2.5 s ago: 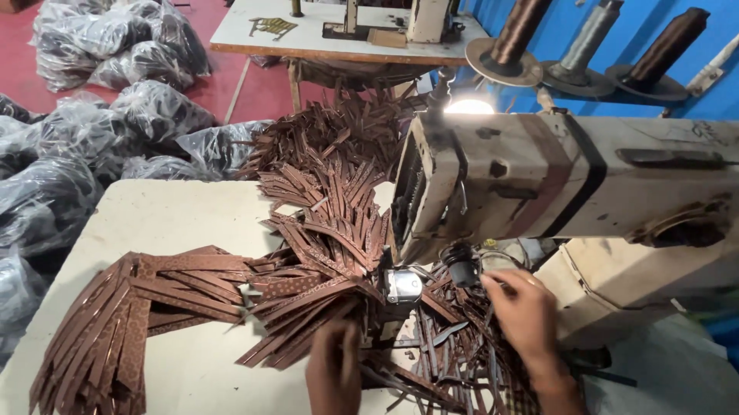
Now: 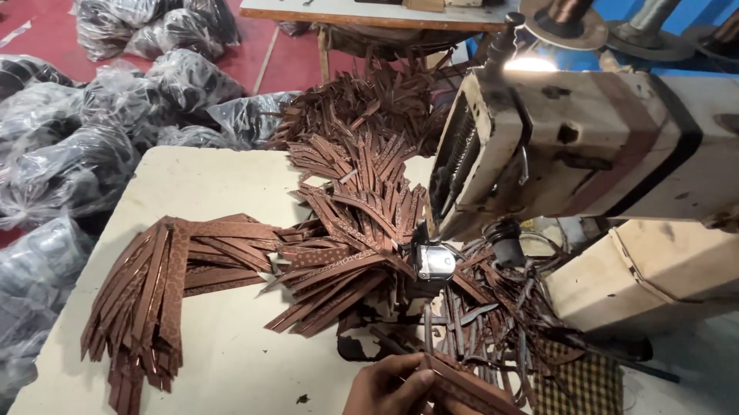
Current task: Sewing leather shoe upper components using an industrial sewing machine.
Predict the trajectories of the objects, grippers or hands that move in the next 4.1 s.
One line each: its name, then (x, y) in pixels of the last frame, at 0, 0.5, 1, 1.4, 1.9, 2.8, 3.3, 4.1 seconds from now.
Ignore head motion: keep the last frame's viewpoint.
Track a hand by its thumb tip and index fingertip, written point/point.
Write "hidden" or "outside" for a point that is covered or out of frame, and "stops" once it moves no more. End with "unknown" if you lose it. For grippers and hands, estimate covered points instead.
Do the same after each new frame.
brown V-shaped leather strap: (462, 383) (452, 373) (443, 375) (448, 401) (452, 408) (455, 414) (456, 413) (449, 358)
thin leather strip: (428, 334) (416, 348) (424, 345) (451, 364) (449, 377) (448, 376) (444, 370) (440, 301)
left hand: (427, 378)/(433, 366) (418, 364)/(426, 361) (424, 381)/(431, 360) (448, 407)/(452, 388) (444, 411)/(439, 403) (444, 409)/outside outside/(432, 408) (436, 342)/(419, 319)

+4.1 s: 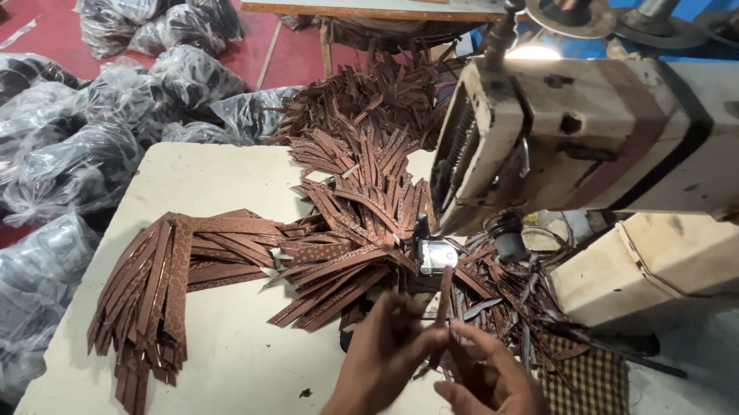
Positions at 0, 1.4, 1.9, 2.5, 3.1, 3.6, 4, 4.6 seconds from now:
brown V-shaped leather strap: (455, 357) (441, 293) (431, 288) (423, 286) (419, 277) (416, 278) (408, 273) (396, 282)
thin leather strip: (445, 300) (421, 307) (415, 282) (421, 291) (421, 312) (437, 317) (455, 269) (446, 254)
left hand: (441, 342)/(424, 319) (421, 276)/(412, 300) (405, 276)/(409, 299) (423, 285)/(415, 269) (416, 282)/(416, 247) (424, 305)/(415, 287) (405, 255)/(396, 259) (422, 301)/(413, 293)
right hand: (444, 389)/(450, 333) (434, 311)/(433, 269) (433, 278)/(434, 264) (432, 305)/(430, 292) (438, 289)/(426, 268) (447, 300)/(440, 280) (428, 312)/(419, 286) (453, 302)/(431, 275)

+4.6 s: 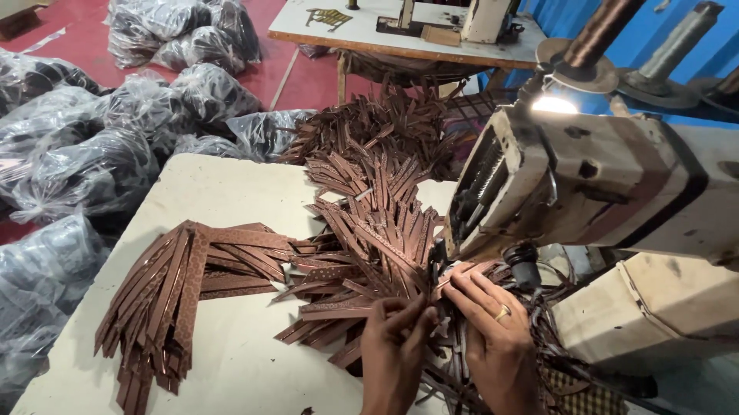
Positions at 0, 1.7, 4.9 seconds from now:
brown V-shaped leather strap: (410, 294) (385, 236) hidden
thin leather strip: (460, 270) (403, 254) hidden
left hand: (434, 314)/(425, 307) (386, 249)/(373, 246) (358, 336)/(376, 323)

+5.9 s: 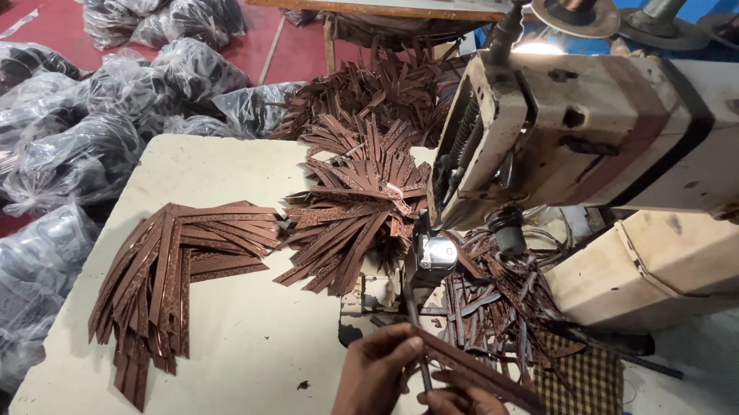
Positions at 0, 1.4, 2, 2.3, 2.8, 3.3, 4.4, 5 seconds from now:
brown V-shaped leather strap: (456, 357) (453, 402) (456, 397) (456, 394) (444, 362) (438, 287) (420, 282) (412, 263)
thin leather strip: (418, 340) (449, 370) (446, 357) (445, 353) (437, 328) (415, 310) (426, 305) (423, 303)
left hand: (416, 343)/(424, 342) (444, 397)/(440, 388) (446, 398)/(436, 392) (445, 387)/(427, 385) (440, 351)/(428, 348) (419, 275)/(413, 263) (422, 280)/(417, 270) (417, 277)/(416, 253)
right hand: (431, 399)/(436, 377) (454, 369)/(453, 360) (449, 343)/(462, 321) (447, 342)/(459, 322) (451, 372)/(446, 360) (428, 306)/(431, 267) (430, 307)/(423, 296) (441, 295)/(428, 273)

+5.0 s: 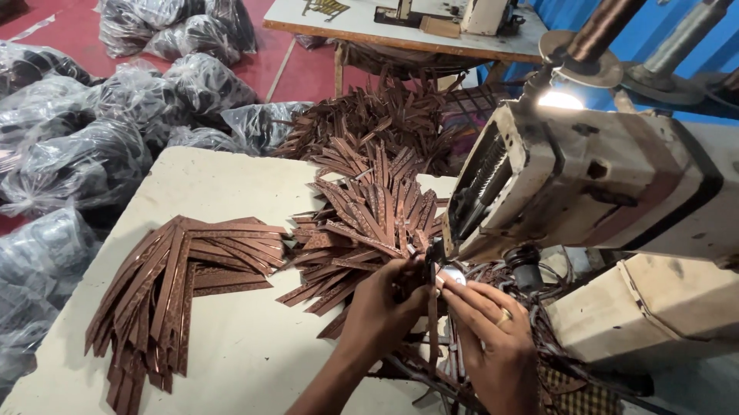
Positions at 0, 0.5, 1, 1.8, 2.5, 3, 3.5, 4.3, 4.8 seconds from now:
brown V-shaped leather strap: (425, 282) (424, 278) (423, 275) (411, 291) (384, 293) (391, 255) (390, 234) (386, 227) (386, 227)
thin leather strip: (434, 323) (434, 322) (435, 313) (461, 278) (442, 270) (416, 253) (410, 262) (409, 256) (409, 256)
thin leather strip: hidden hidden hidden hidden hidden hidden hidden (457, 351) (438, 354)
left hand: (429, 296)/(427, 273) (428, 294)/(430, 262) (419, 285)/(428, 257) (410, 282)/(420, 289) (437, 304)/(446, 289) (412, 267)/(424, 284) (399, 250)/(393, 258) (457, 367)/(463, 370) (321, 320)/(323, 308)
right hand: (453, 316)/(442, 293) (458, 313)/(442, 287) (460, 315)/(441, 285) (447, 322)/(436, 304) (476, 319)/(465, 297) unknown

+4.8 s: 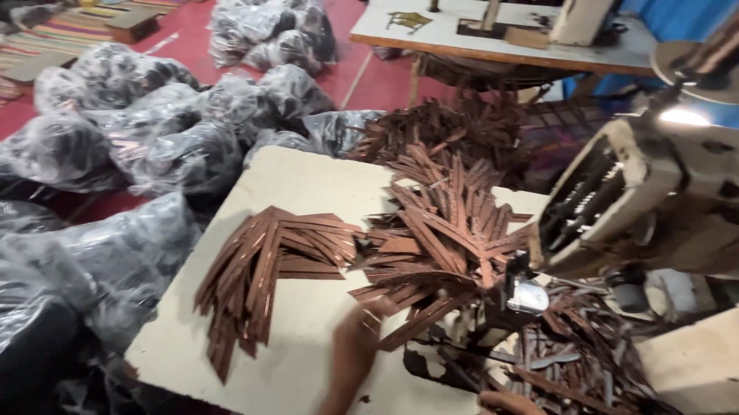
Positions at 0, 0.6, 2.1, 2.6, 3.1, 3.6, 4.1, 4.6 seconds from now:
brown V-shaped leather strap: (275, 216) (257, 226) (513, 407) outside outside outside outside (521, 413)
thin leather strip: (501, 376) (479, 377) (468, 393) (504, 393) (506, 400) (511, 403) (512, 397) (513, 353)
left hand: (383, 323)/(385, 311) (265, 241)/(253, 231) (471, 375)/(477, 376) outside/(503, 408) outside outside outside (518, 388)/(498, 376)

